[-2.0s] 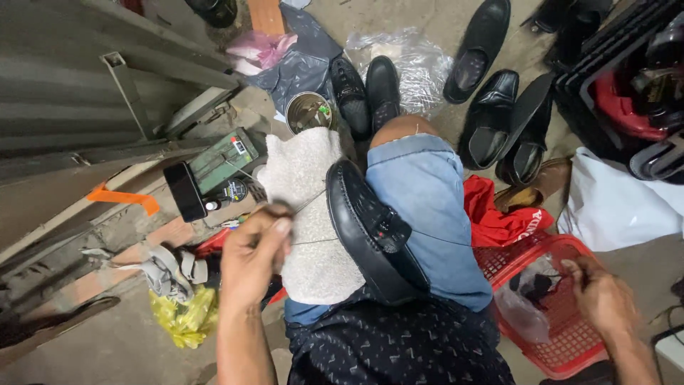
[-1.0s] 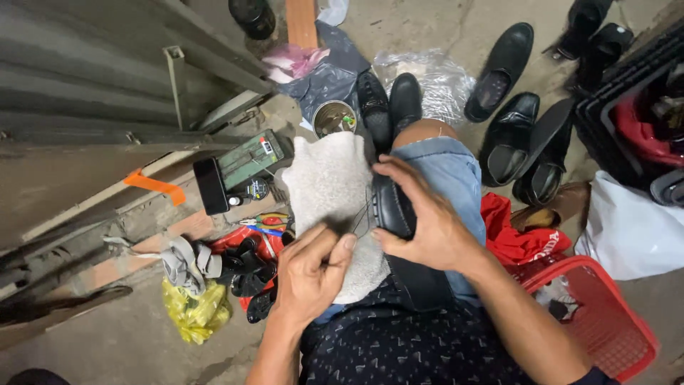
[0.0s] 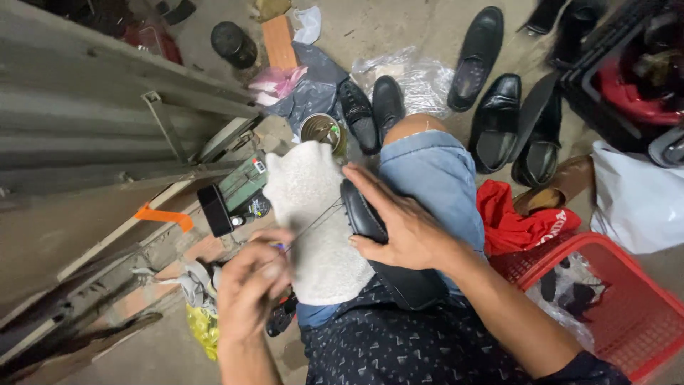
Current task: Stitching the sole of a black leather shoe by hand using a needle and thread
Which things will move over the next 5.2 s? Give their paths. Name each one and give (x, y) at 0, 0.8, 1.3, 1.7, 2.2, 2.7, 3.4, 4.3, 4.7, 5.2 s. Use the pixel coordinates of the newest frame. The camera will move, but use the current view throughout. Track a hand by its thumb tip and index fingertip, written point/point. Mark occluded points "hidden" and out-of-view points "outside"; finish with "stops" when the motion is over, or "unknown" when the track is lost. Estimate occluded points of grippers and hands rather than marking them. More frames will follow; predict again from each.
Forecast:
black leather loafer with metal buckle: (390, 244) (378, 233) (378, 233) (378, 233) (378, 233) (377, 235) (374, 238) (393, 248) stops
stitching awl needle: (247, 278) (153, 342) (208, 294) (278, 233) (296, 229) (304, 229) (302, 269) (357, 257) (356, 256) (344, 263)
black thread: (315, 221) (303, 231) (312, 220) (318, 208) (328, 215) (332, 217) (307, 234) stops
left hand: (277, 265)/(286, 269) (162, 319)/(169, 332) (231, 227)/(233, 215) (293, 212)/(292, 197) (312, 213)/(318, 207) (315, 216)/(324, 204) (322, 246)/(328, 233) (344, 289)/(352, 261) (339, 289)/(349, 262) (327, 294)/(338, 269)
right hand: (355, 244)/(350, 169) (423, 260)/(415, 225) (479, 267)/(467, 256) (493, 281)/(494, 292) (440, 239)/(420, 227) (424, 264)/(409, 247) (350, 261)/(346, 177) (387, 258)/(358, 183) (387, 259)/(360, 183) (374, 268)/(357, 189)

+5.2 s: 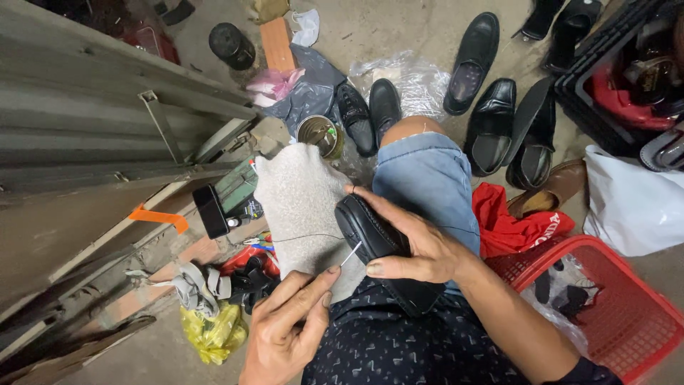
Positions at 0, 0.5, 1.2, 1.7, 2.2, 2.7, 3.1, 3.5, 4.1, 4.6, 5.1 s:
black leather loafer with metal buckle: (387, 250) (384, 252) (369, 239) (365, 231) (355, 247) (353, 257) (349, 258) (350, 260) (349, 265) stops
stitching awl needle: (341, 265) (335, 267) (308, 217) (322, 217) (291, 242) (284, 254) (273, 268) (279, 268) (275, 265) (279, 258) (279, 259)
black thread: (305, 236) (305, 236) (305, 236) hidden hidden hidden (268, 246) (271, 247) hidden hidden hidden
left hand: (325, 296)/(335, 271) (319, 297)/(330, 272) (280, 241)/(310, 221) (299, 240)/(331, 212) (276, 258)/(300, 243) (276, 275)/(288, 257) (272, 288)/(280, 267) (272, 281)/(283, 265) (272, 272)/(289, 261) (278, 264)/(291, 260) (283, 265)/(293, 259)
right hand: (372, 269)/(354, 191) (364, 271)/(352, 193) (332, 223)/(326, 178) (328, 219)/(319, 173) (383, 231)/(384, 175) (454, 267)/(445, 246) (431, 290)/(416, 281) (386, 277)/(384, 284) (354, 269)/(355, 286) (356, 269)/(356, 281) (352, 273)/(349, 283)

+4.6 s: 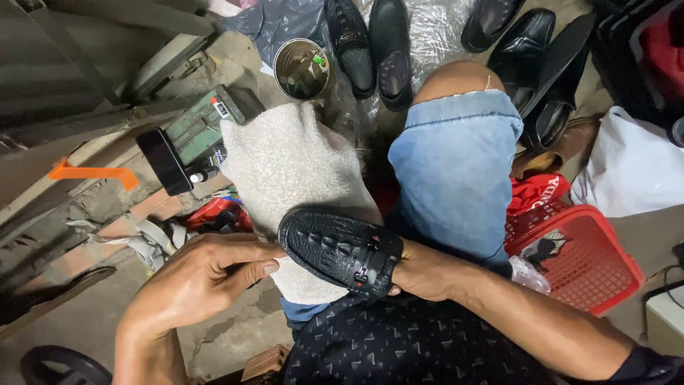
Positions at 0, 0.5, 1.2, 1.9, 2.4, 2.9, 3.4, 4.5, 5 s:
black leather loafer with metal buckle: (355, 255) (355, 257) (361, 250) (363, 241) (366, 238) (372, 251) (382, 247) (386, 234) (386, 234)
stitching awl needle: (273, 258) (272, 260) hidden hidden (202, 264) (245, 262) (291, 284) (274, 319) (303, 248)
black thread: hidden hidden hidden hidden (264, 235) (287, 235) (294, 232) (295, 236) (302, 216)
left hand: (272, 268)/(288, 258) (279, 270)/(289, 256) (277, 267)/(290, 268) (297, 250)/(291, 245) (213, 259)/(203, 265) (247, 258)/(247, 277) (318, 278)/(316, 280) (288, 329)/(279, 344) (310, 245)/(305, 215)
right hand: (363, 260)/(364, 277) (359, 266)/(357, 280) (387, 270)/(402, 282) (392, 257)/(405, 279) (400, 276)/(422, 289) (409, 276)/(405, 243) (342, 257)/(316, 180) (467, 277)/(441, 253) (552, 238)/(552, 216)

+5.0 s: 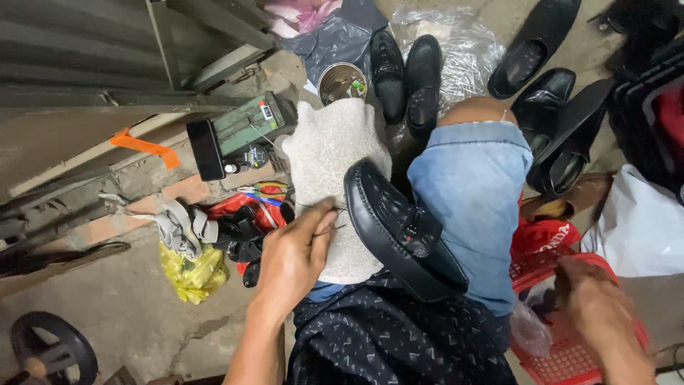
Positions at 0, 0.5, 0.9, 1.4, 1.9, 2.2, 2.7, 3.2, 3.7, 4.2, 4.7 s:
black leather loafer with metal buckle: (401, 233) (403, 228) (407, 230) (408, 231) (404, 232) (403, 231) (403, 231) (403, 226) (411, 231) (426, 230) (438, 235)
stitching awl needle: (326, 229) (323, 217) (232, 255) (133, 298) (231, 254) (301, 222) (274, 224) (315, 220) (342, 219) (346, 257) (355, 239)
black thread: (326, 209) (341, 190) (341, 193) (320, 196) (328, 195) (351, 188) (344, 192) (362, 191) (316, 195) (311, 199) (319, 194)
left hand: (333, 228)/(333, 200) (348, 201)/(353, 200) (306, 223)/(313, 228) (81, 276)/(78, 284) (205, 240)/(202, 233) (332, 209)/(322, 169) (307, 210)/(297, 226) (340, 207)/(352, 197) (358, 203)/(367, 197) (379, 234)/(384, 221) (357, 268)/(353, 226)
right hand: (558, 277)/(560, 257) (420, 282)/(425, 273) (436, 276)/(436, 281) (451, 263)/(446, 242) (447, 261)/(454, 260) (489, 278)/(492, 276) (506, 274)/(494, 285) (448, 257)/(467, 280) (475, 272)/(505, 298) (396, 256)/(415, 153) (449, 241)/(421, 154)

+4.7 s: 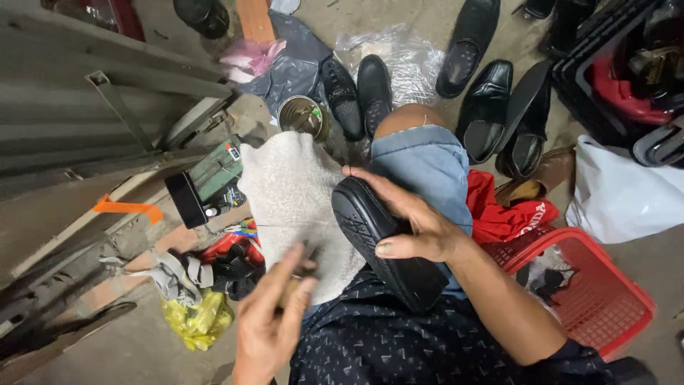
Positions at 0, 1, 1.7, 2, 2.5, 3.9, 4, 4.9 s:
black leather loafer with metal buckle: (387, 244) (387, 246) (364, 246) (362, 242) (367, 247) (353, 248) (352, 251) (346, 257)
stitching awl needle: (305, 263) (344, 250) (300, 234) (306, 229) (306, 234) (281, 246) (278, 251) (276, 269)
black thread: (297, 226) (297, 226) (297, 226) (297, 226) (297, 226) (297, 226) (297, 226) (259, 231)
left hand: (312, 290)/(299, 252) (321, 286)/(338, 256) (269, 259)/(301, 232) (269, 260)/(312, 228) (293, 252)/(319, 239) (277, 255)/(294, 239) (274, 265)/(284, 247) (270, 286)/(281, 266)
right hand: (382, 250)/(351, 173) (381, 237)/(350, 173) (323, 234)/(314, 179) (318, 227)/(309, 178) (319, 231)/(307, 180) (336, 227)/(344, 166) (407, 222)/(420, 158) (432, 302)/(426, 298)

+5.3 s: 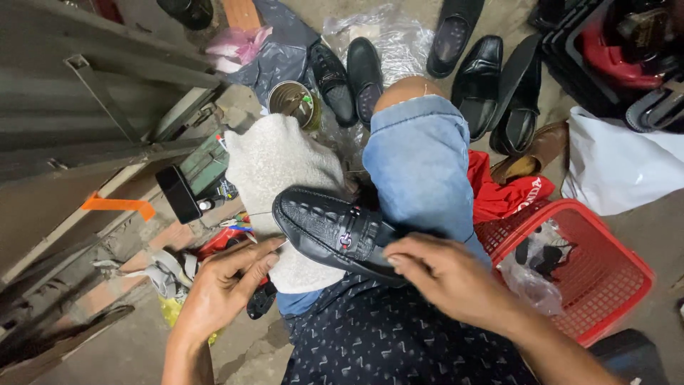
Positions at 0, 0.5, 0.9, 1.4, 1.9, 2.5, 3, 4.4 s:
black leather loafer with metal buckle: (344, 235) (334, 236) (334, 235) (338, 230) (346, 222) (349, 221) (349, 221) (364, 225)
stitching awl needle: (278, 245) (277, 245) (274, 241) (278, 235) (286, 231) (254, 232) (233, 232) hidden
black thread: (259, 214) (260, 216) (259, 216) (258, 217) (261, 215) (264, 212) (271, 229) (301, 205)
left hand: (273, 262)/(284, 242) (273, 255)/(284, 249) (269, 251)/(281, 238) (274, 243)/(285, 236) (283, 238)/(294, 228) (294, 232)/(274, 239) (239, 236)/(208, 255) (226, 263)/(227, 247)
right hand: (395, 263)/(381, 258) (359, 255)/(355, 261) (340, 245)/(355, 255) (340, 251)/(358, 258) (367, 247)/(383, 255) (361, 237)/(384, 248) (370, 245)/(349, 237) (380, 251)/(366, 248)

